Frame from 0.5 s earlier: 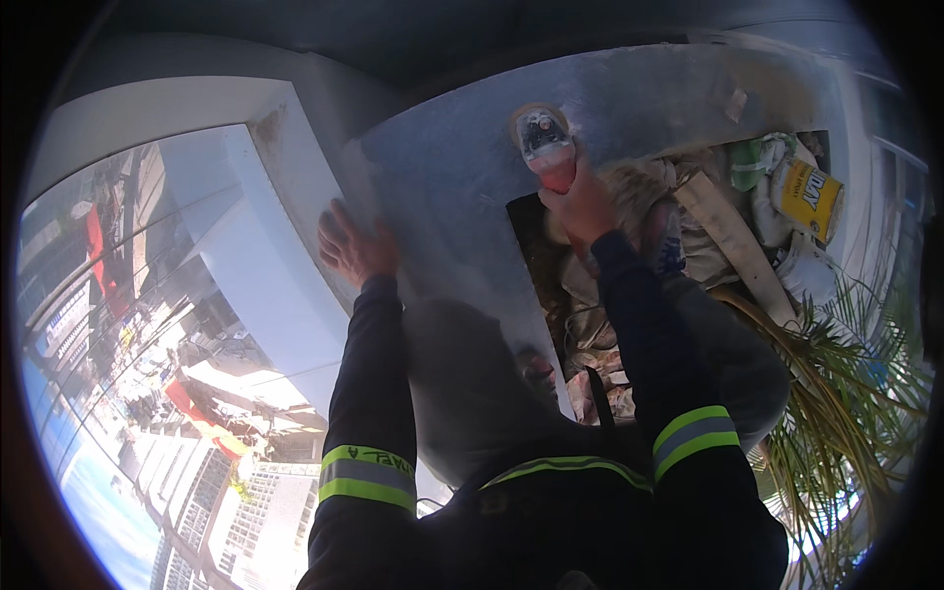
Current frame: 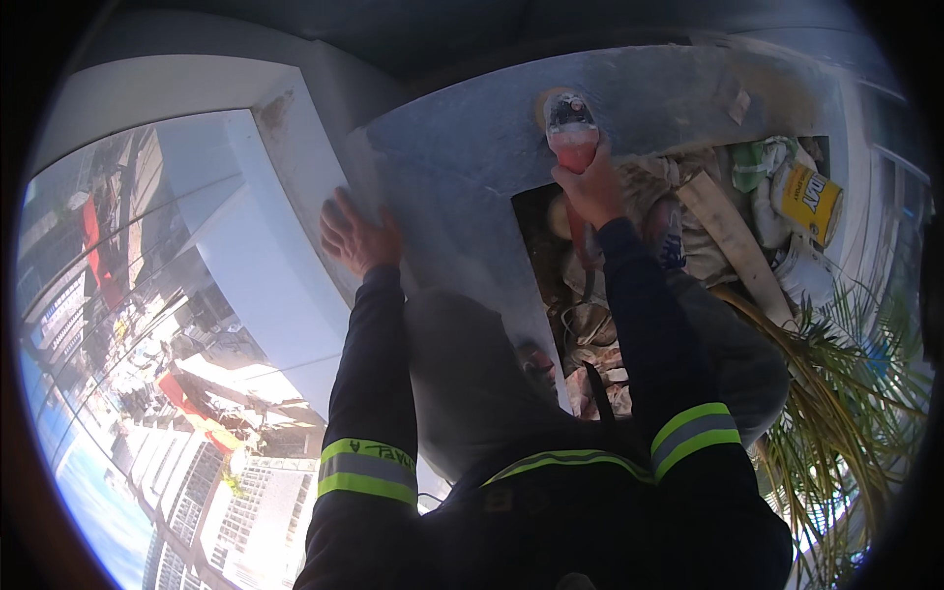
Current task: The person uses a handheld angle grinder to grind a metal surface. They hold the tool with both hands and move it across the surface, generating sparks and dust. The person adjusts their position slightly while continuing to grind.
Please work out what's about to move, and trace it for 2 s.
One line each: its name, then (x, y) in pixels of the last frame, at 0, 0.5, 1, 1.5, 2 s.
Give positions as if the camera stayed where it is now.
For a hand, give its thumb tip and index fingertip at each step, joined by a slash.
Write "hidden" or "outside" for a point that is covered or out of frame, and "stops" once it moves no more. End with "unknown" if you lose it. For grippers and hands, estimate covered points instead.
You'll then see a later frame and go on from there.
red angle grinder: (572, 137) (571, 121) (544, 139) (527, 171) (545, 168)
right hand: (554, 171)/(594, 126) (549, 155)/(590, 115) (537, 176)/(569, 122) (530, 209)/(562, 156) (540, 205)/(576, 154)

